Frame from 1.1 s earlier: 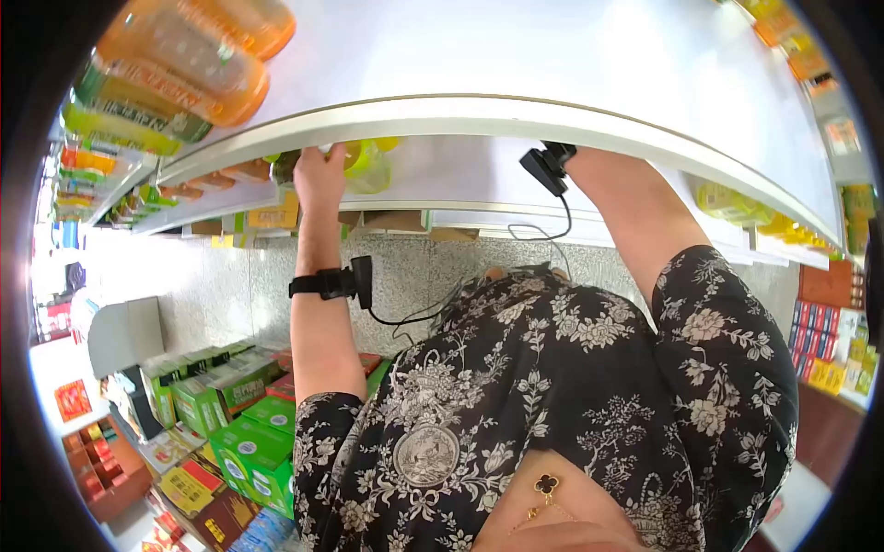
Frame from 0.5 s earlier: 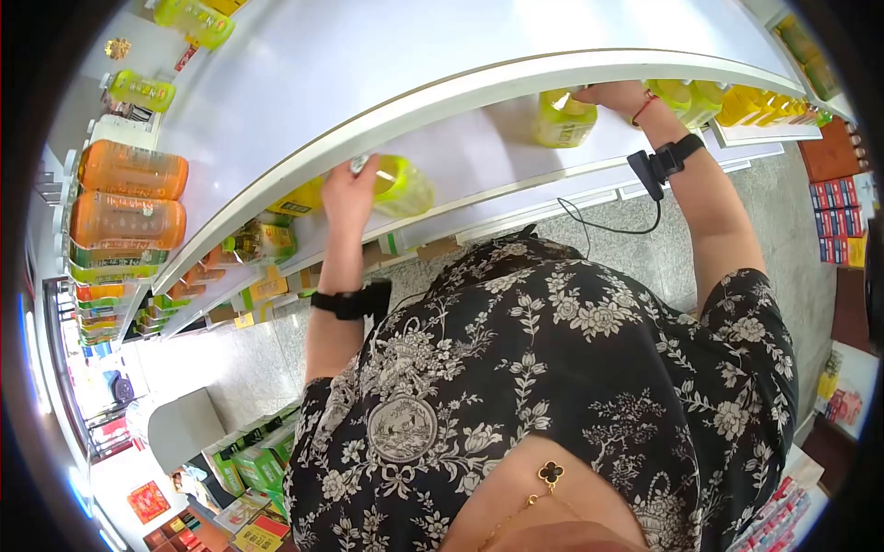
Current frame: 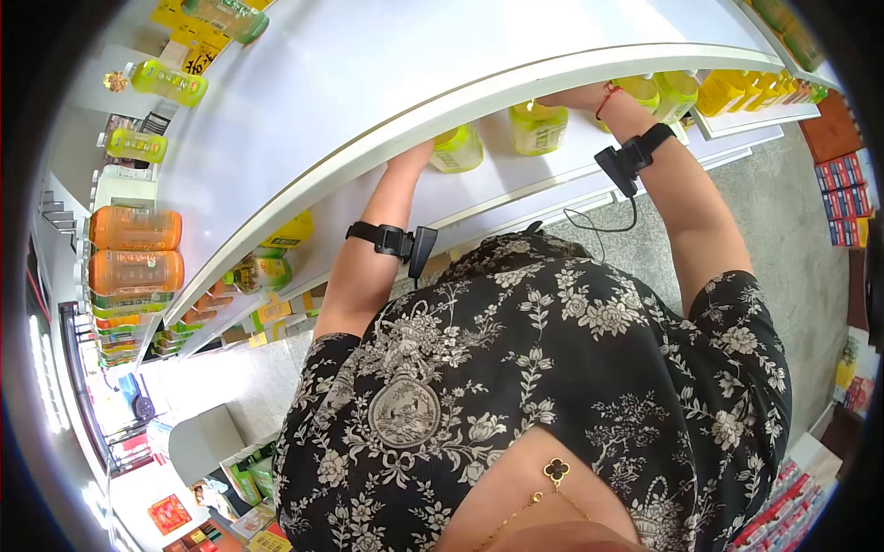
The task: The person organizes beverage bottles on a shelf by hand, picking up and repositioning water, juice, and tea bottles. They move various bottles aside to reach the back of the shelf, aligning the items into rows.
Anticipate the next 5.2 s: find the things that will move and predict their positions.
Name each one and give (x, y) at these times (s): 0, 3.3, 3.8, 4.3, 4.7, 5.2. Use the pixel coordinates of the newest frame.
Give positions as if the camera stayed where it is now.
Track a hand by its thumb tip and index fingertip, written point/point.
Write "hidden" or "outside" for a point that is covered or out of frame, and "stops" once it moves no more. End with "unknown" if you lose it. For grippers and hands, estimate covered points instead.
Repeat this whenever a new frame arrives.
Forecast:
lime-green drink bottle with white cap: (454, 146) (282, 250) (282, 250) (282, 250) (377, 184) (439, 148)
lime-green drink bottle with white cap: (539, 126) (488, 122) (502, 125) (528, 132) (574, 119) (591, 112)
right hand: (539, 98)/(536, 72) (569, 184)/(565, 173) (531, 171)/(523, 158) (465, 107)/(460, 87) (526, 77)/(518, 65) (569, 74)/(571, 56)

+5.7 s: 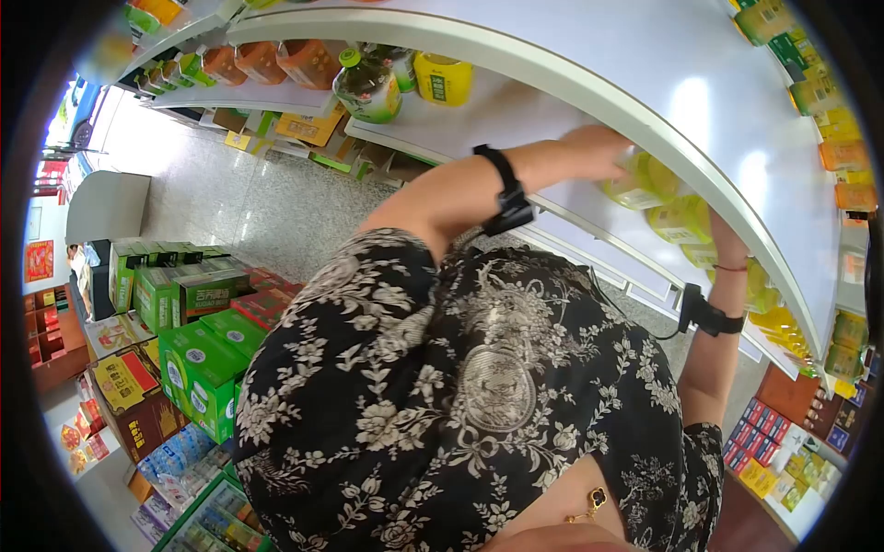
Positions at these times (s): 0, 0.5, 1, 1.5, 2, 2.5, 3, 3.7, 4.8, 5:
lime-green drink bottle with white cap: (633, 181) (678, 209) (711, 233) stops
lime-green drink bottle with white cap: (704, 251) hidden hidden hidden hidden hidden (751, 287) stops
bright yellow drink bottle: (442, 79) (549, 90) (626, 149) (674, 207) (683, 211) stops
green tea bottle with green cap: (366, 87) (480, 93) (501, 103) (495, 108) (514, 107) (508, 111) (508, 111) (508, 111) (536, 105) (537, 103)
green tea bottle with green cap: (396, 66) (396, 66) (396, 66) (396, 66) (396, 66) (534, 72) (563, 97) (583, 134) (600, 132) (610, 136)
green tea bottle with green cap: hidden hidden hidden hidden hidden (588, 97) (626, 170) (615, 167) (634, 175) (634, 175)
left hand: (628, 173)/(639, 146) (478, 78)/(460, 59) (528, 89)/(509, 66) (520, 91)/(501, 69) (538, 88)/(517, 69) (567, 17)/(567, 4) (595, 54)/(596, 38) (590, 80)/(589, 53) (550, 81)/(547, 58) (550, 78)/(547, 56)
right hand: (710, 194)/(719, 185) (561, 79)/(577, 58) (662, 142)/(671, 122) (719, 191)/(729, 174) (599, 75)/(602, 57) (599, 48)/(599, 31) (659, 164)/(662, 150) (645, 161)/(654, 145) (606, 108)/(624, 96) (615, 105)/(626, 88)

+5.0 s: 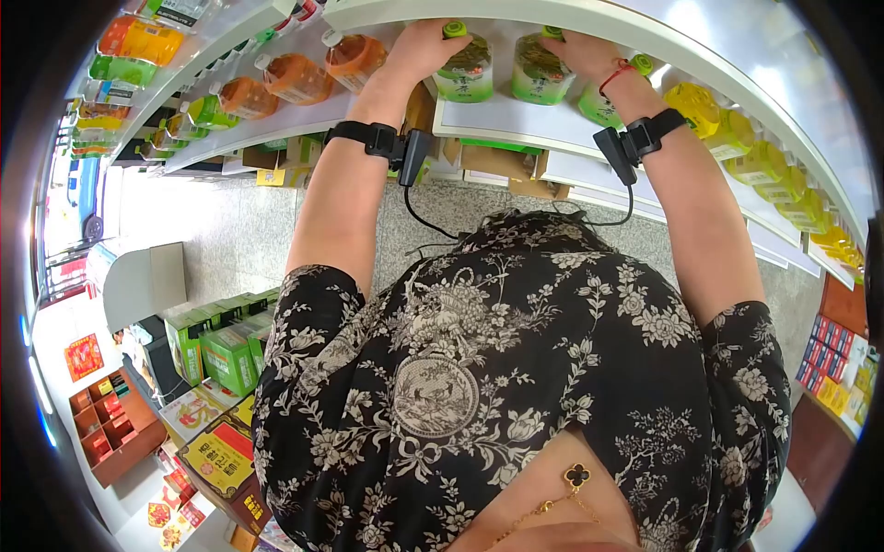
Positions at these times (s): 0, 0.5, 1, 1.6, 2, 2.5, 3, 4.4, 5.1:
lime-green drink bottle with white cap: (727, 134) (727, 134) (727, 134) (727, 134) (727, 134) (727, 134) (727, 134) (727, 134) (591, 86)
bright yellow drink bottle: (692, 109) (692, 109) (692, 109) (692, 109) (692, 109) (692, 109) (674, 112) (577, 83) (522, 79)
green tea bottle with green cap: (463, 68) (466, 66) (472, 66) (488, 66) (321, 68) stops
green tea bottle with green cap: (543, 68) (545, 71) (553, 72) (553, 69) (534, 66) (521, 64) (528, 66) (377, 62) (377, 62)
green tea bottle with green cap: (609, 97) (609, 97) (609, 97) (618, 90) (599, 84) (598, 84) (606, 84) (505, 71) (441, 55)
left hand: (468, 39)/(457, 19) (465, 36)/(456, 16) (474, 38)/(460, 18) (528, 57)/(519, 18) (538, 44)/(522, 12) (523, 33)/(511, 19) (528, 34)/(516, 21) (515, 46)/(486, 44) (540, 46)/(526, 26)
right hand: (539, 35)/(544, 13) (540, 41)/(551, 20) (545, 44)/(556, 23) (651, 62)/(663, 50) (611, 53)/(622, 43) (608, 55)/(616, 42) (656, 58)/(670, 44) (572, 54)/(584, 42) (596, 57)/(610, 40)

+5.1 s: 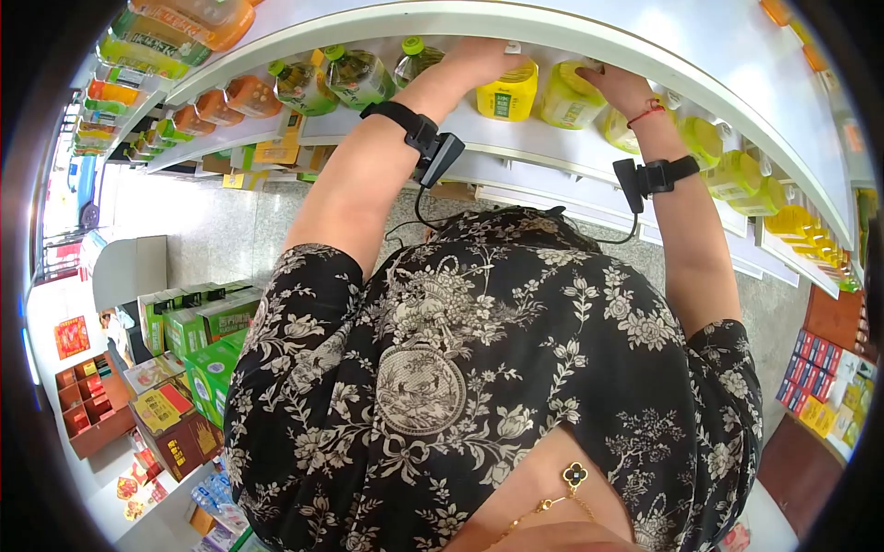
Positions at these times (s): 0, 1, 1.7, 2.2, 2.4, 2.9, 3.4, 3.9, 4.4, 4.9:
lime-green drink bottle with white cap: (572, 95) (571, 91) (606, 101) (606, 101) (545, 96) (509, 85) (488, 85) (480, 84) stops
lime-green drink bottle with white cap: (628, 127) (628, 127) (647, 131) (648, 123) (602, 111) (571, 99) (556, 95) (551, 92) (535, 92) (539, 90)
lime-green drink bottle with white cap: (695, 142) (695, 142) (695, 142) (695, 142) (695, 142) (695, 142) (628, 114) (618, 114) (608, 113) (609, 112)
bright yellow drink bottle: (507, 88) (505, 80) (538, 88) (400, 70) stops
left hand: (525, 57)/(513, 37) (486, 44)/(478, 42) (552, 63)/(540, 43) (589, 73)/(579, 41) (556, 81)/(542, 45) (506, 58)/(490, 38) (488, 59)/(468, 34) (551, 73)/(529, 57) (548, 67)/(540, 44) (552, 66)/(545, 45)
right hand: (578, 68)/(593, 52) (581, 68)/(591, 59) (629, 72)/(638, 53) (671, 99)/(685, 83) (614, 88)/(629, 77) (565, 77)/(582, 71) (624, 73)/(637, 58) (620, 93)/(627, 82) (610, 91)/(617, 78) (610, 88)/(619, 71)

